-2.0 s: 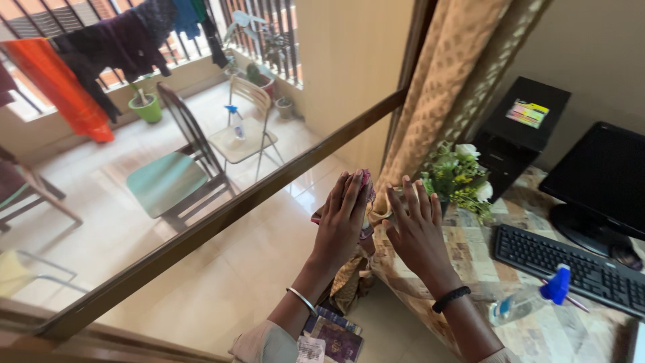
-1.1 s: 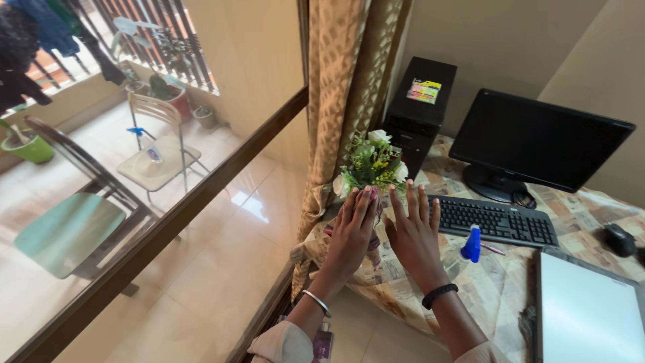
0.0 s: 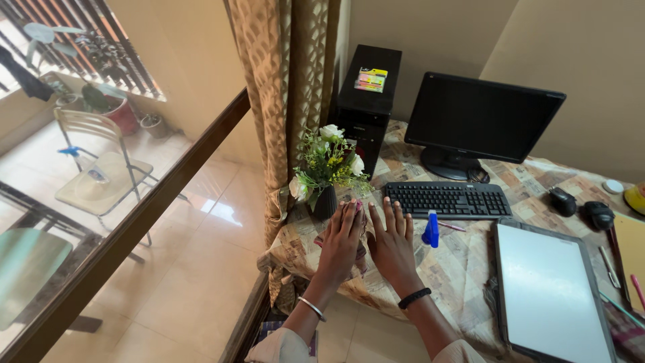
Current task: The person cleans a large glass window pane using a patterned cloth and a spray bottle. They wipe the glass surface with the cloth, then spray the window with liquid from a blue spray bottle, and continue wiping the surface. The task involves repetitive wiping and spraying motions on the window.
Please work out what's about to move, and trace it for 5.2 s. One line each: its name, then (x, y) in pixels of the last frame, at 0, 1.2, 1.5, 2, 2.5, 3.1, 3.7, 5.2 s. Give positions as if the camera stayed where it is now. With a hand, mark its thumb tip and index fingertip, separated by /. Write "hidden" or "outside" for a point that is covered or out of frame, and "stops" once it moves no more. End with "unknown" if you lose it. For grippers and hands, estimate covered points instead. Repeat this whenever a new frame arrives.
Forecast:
pink patterned cloth: (349, 234) (353, 250) (350, 248) (350, 248) (353, 255) (344, 254) stops
left hand: (355, 234)/(359, 207) (355, 251)/(360, 227) (354, 248)/(358, 227) (357, 251)/(356, 228) (358, 250)/(360, 231) (349, 229)/(343, 207) (331, 221)/(318, 190) (156, 287)/(124, 260)
right hand: (370, 234)/(372, 205) (376, 262)/(377, 235) (371, 263)/(371, 238) (367, 257)/(367, 234) (368, 254)/(369, 230) (366, 236)/(366, 207) (354, 224)/(355, 189) (214, 264)/(201, 227)

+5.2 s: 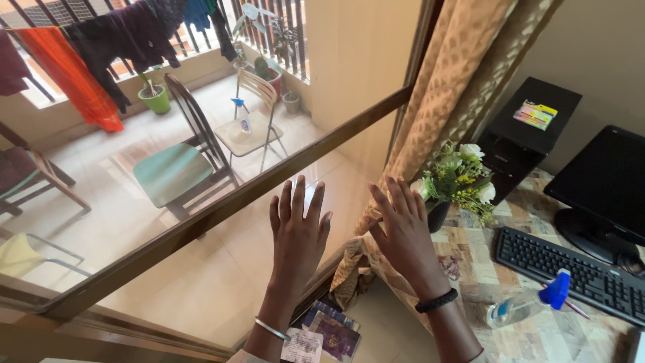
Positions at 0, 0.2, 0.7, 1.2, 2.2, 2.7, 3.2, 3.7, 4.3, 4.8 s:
left hand: (328, 214)/(319, 183) (308, 219)/(299, 187) (270, 219)/(254, 187) (255, 220)/(233, 189) (220, 240)/(184, 214) (169, 272)/(122, 246) (98, 325)/(39, 303) (65, 350)/outside (37, 334)/outside outside
right hand: (370, 218)/(374, 184) (349, 221)/(356, 187) (311, 218)/(313, 180) (292, 210)/(288, 172) (251, 227)/(236, 191) (199, 258)/(180, 219) (140, 304)/(115, 263) (109, 328)/(79, 286) (84, 312)/(46, 276) (23, 342)/outside

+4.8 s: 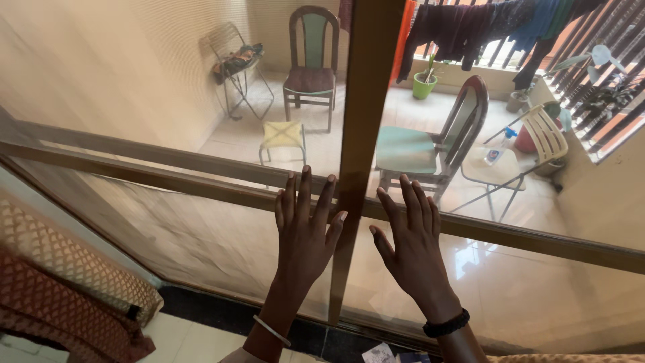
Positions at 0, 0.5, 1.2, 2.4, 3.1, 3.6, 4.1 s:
brown-framed sliding glass panel: (171, 161) (171, 161) (171, 161) (171, 161) (211, 134) (214, 137) (218, 138)
left hand: (342, 213)/(331, 176) (306, 206)/(296, 168) (284, 195)/(274, 157) (265, 86)/(243, 42) (268, 45)/outside (274, 55)/(256, 9) (279, 57)/(258, 11)
right hand: (371, 228)/(380, 188) (331, 221)/(341, 184) (312, 211)/(324, 175) (291, 104)/(295, 59) (282, 60)/(302, 3) (298, 61)/(313, 8) (312, 63)/(327, 12)

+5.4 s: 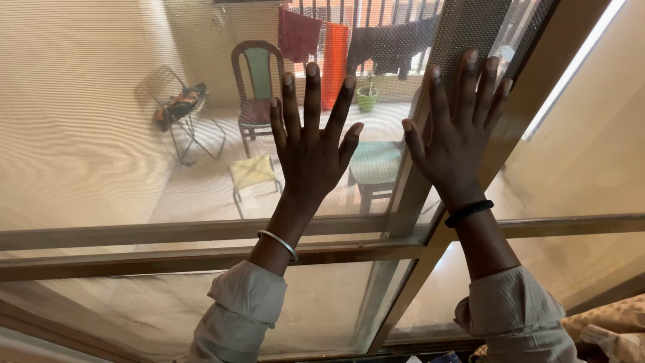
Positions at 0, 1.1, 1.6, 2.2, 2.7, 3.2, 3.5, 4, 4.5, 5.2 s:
brown-framed sliding glass panel: (242, 207) (246, 207) (262, 204) (271, 205) (278, 208) (276, 208) (270, 208) (249, 205) (225, 206) (187, 203)
left hand: (361, 124)/(350, 82) (378, 127)/(371, 87) (416, 125)/(413, 82) (439, 126)/(439, 85) (417, 141)/(421, 100) (292, 131)/(272, 94) (277, 135)/(254, 98) (247, 133)/(220, 96) (241, 144)/(221, 106) (112, 119)/(65, 78)
right hand: (405, 120)/(434, 70) (460, 116)/(491, 66) (499, 114)/(534, 66) (484, 123)/(522, 78) (458, 114)/(485, 67) (488, 111)/(518, 70) (474, 116)/(506, 77) (328, 134)/(342, 86) (247, 106)/(243, 55) (192, 134)/(198, 92)

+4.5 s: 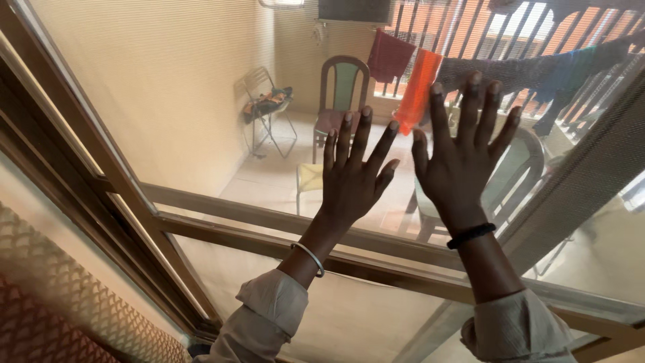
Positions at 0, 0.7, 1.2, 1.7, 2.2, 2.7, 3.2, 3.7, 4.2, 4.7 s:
brown-framed sliding glass panel: (378, 217) (340, 205) (335, 204) (348, 201) (362, 201) (382, 205) (402, 210) (428, 217) (454, 221) (488, 227)
left hand: (396, 162)/(394, 125) (296, 118)/(276, 78) (299, 120)/(280, 83) (320, 120)/(306, 83) (343, 121)/(327, 81) (374, 127)/(363, 87) (398, 135)/(390, 94) (424, 140)/(416, 98) (453, 148)/(447, 106) (500, 155)/(498, 113)
right hand: (418, 130)/(435, 84) (351, 143)/(371, 108) (355, 140)/(376, 106) (365, 139)/(387, 106) (370, 133)/(394, 99) (400, 138)/(427, 104) (426, 147)/(456, 110) (451, 150)/(483, 114) (479, 157)/(513, 121) (524, 165)/(562, 130)

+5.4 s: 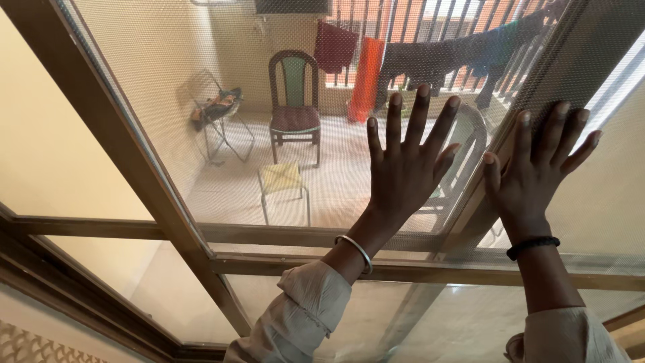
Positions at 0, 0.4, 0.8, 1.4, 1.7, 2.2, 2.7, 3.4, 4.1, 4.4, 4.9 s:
brown-framed sliding glass panel: (453, 217) (460, 219) (446, 219) (416, 216) (399, 216) (365, 212) (332, 208) (315, 197) (302, 192) (316, 193) (355, 197)
left hand: (460, 146)/(455, 102) (474, 147)/(471, 103) (452, 156)/(456, 115) (353, 170)/(347, 134) (323, 169)/(315, 133) (272, 160)/(258, 124) (236, 146)/(216, 104) (202, 114)/(175, 70) (176, 113)/(139, 70) (193, 115)/(161, 72) (227, 116)/(201, 75)
right hand: (488, 151)/(522, 111) (502, 155)/(536, 118) (477, 159)/(510, 121) (375, 165)/(391, 127) (343, 169)/(354, 134) (282, 165)/(283, 129) (250, 144)/(249, 104) (215, 105)/(203, 61) (190, 113)/(169, 72) (212, 115)/(198, 75) (248, 122)/(248, 83)

